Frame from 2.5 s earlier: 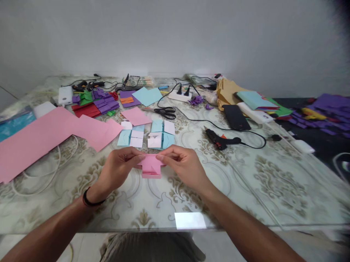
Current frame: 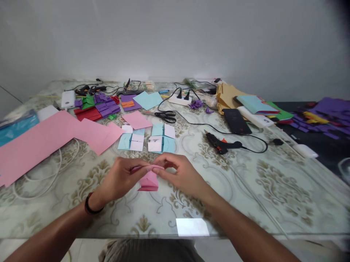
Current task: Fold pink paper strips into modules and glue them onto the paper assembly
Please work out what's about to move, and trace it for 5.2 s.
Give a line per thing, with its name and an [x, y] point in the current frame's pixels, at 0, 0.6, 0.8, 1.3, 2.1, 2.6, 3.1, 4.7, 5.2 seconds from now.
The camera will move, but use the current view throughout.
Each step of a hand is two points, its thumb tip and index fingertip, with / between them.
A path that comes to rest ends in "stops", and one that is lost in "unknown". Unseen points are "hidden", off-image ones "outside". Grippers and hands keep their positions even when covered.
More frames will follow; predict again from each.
folded pink paper module: [149, 178] [155, 180] [156, 185] [160, 183] [158, 173] [155, 181] [156, 181] [150, 172] [149, 177]
left hand: [151, 167]/[152, 171] [151, 168]/[152, 170] [150, 174]/[150, 176] [151, 173]/[150, 176] [154, 172]/[149, 178] [152, 172]/[151, 176] [151, 171]/[148, 168] [145, 162]/[143, 163] [152, 172]/[147, 164]
right hand: [154, 168]/[154, 166] [154, 169]/[154, 171] [156, 175]/[156, 175] [154, 173]/[153, 175] [156, 163]/[158, 164] [154, 168]/[151, 167] [154, 170]/[154, 170] [160, 177]/[149, 175] [154, 177]/[155, 178]

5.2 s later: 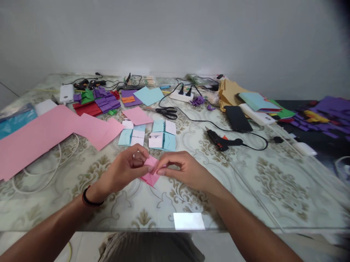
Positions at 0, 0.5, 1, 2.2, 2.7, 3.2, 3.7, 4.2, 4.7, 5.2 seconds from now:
folded pink paper module: [150, 172] [152, 172] [151, 169] [151, 170] [145, 159] [149, 158] [151, 160] [152, 166] stops
right hand: [155, 172]/[156, 173] [155, 169]/[154, 160] [154, 164]/[157, 168] [155, 160]/[155, 161] [151, 168]/[152, 166] [159, 162]/[152, 154] [158, 158]/[155, 156] [156, 165]/[152, 164] [155, 162]/[154, 159] [155, 164]/[152, 160]

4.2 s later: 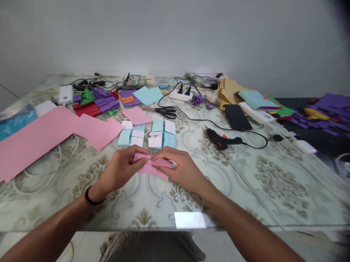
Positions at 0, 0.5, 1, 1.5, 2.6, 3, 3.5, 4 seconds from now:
folded pink paper module: [151, 165] [153, 164] [151, 163] [151, 163] [149, 165] [144, 164] [144, 167] [147, 169]
left hand: [146, 158]/[147, 156] [150, 164]/[153, 159] [147, 164]/[154, 162] [149, 164]/[152, 161] [148, 160]/[150, 165] [143, 154]/[138, 166] [141, 157]/[135, 168] [145, 161]/[137, 170]
right hand: [156, 164]/[151, 163] [154, 162]/[153, 159] [154, 163]/[152, 160] [157, 163]/[153, 162] [156, 159]/[155, 151] [153, 162]/[151, 147] [150, 168]/[144, 159] [153, 167]/[153, 171]

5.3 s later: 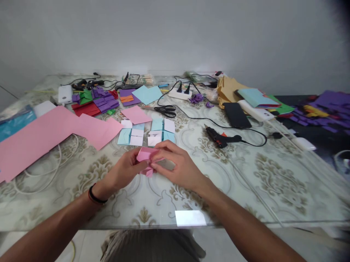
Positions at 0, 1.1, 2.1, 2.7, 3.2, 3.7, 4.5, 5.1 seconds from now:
folded pink paper module: [146, 159] [155, 161] [152, 161] [151, 162] [152, 173] [151, 163] [151, 171] [149, 173]
left hand: [152, 162]/[153, 159] [146, 156]/[149, 148] [148, 157]/[148, 149] [146, 152]/[146, 159] [150, 160]/[152, 163] [150, 161]/[150, 158] [151, 161]/[150, 172] [149, 160]/[149, 168]
right hand: [154, 163]/[152, 161] [163, 155]/[157, 152] [157, 153]/[156, 153] [156, 153]/[156, 155] [154, 159]/[153, 162] [156, 155]/[156, 156] [154, 159]/[155, 161] [157, 162]/[159, 164]

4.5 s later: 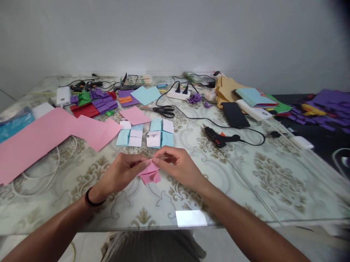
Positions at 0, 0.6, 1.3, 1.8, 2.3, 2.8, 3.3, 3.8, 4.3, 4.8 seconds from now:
folded pink paper module: [150, 172] [148, 174] [154, 169] [152, 174] [152, 170] [157, 173] [156, 172] [156, 173] [157, 173] [156, 168]
left hand: [150, 162]/[148, 173] [148, 161]/[148, 169] [149, 159]/[148, 161] [148, 162]/[148, 165] [146, 162]/[144, 166] [150, 165]/[150, 168] [149, 162]/[150, 167] [150, 162]/[150, 165] [148, 164]/[150, 167] [146, 159]/[144, 164]
right hand: [153, 160]/[153, 162] [155, 163]/[158, 165] [155, 157]/[156, 158] [157, 165]/[157, 165] [155, 164]/[156, 168] [153, 165]/[152, 167] [150, 165]/[153, 170] [151, 166]/[152, 167] [150, 166]/[152, 168] [154, 159]/[156, 162]

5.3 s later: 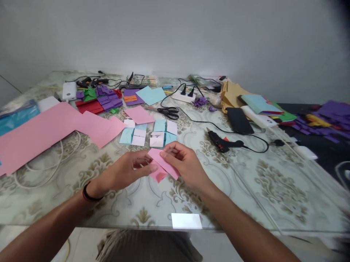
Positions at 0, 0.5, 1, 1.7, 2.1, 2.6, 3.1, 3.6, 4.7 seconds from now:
folded pink paper module: [161, 164] [153, 167] [151, 169] [153, 170] [151, 172] [150, 173] [148, 164] [150, 162] [152, 169]
left hand: [157, 167]/[152, 170] [151, 160]/[147, 165] [148, 159]/[150, 163] [153, 161]/[152, 165] [152, 161]/[151, 167] [154, 163]/[151, 170] [149, 151]/[146, 162] [154, 158]/[151, 160] [155, 164]/[151, 170]
right hand: [159, 154]/[164, 154] [155, 159]/[156, 155] [158, 160]/[153, 161] [156, 161]/[156, 156] [155, 161]/[154, 168] [155, 161]/[157, 167] [154, 172]/[148, 171] [155, 163]/[158, 157] [154, 164]/[163, 169]

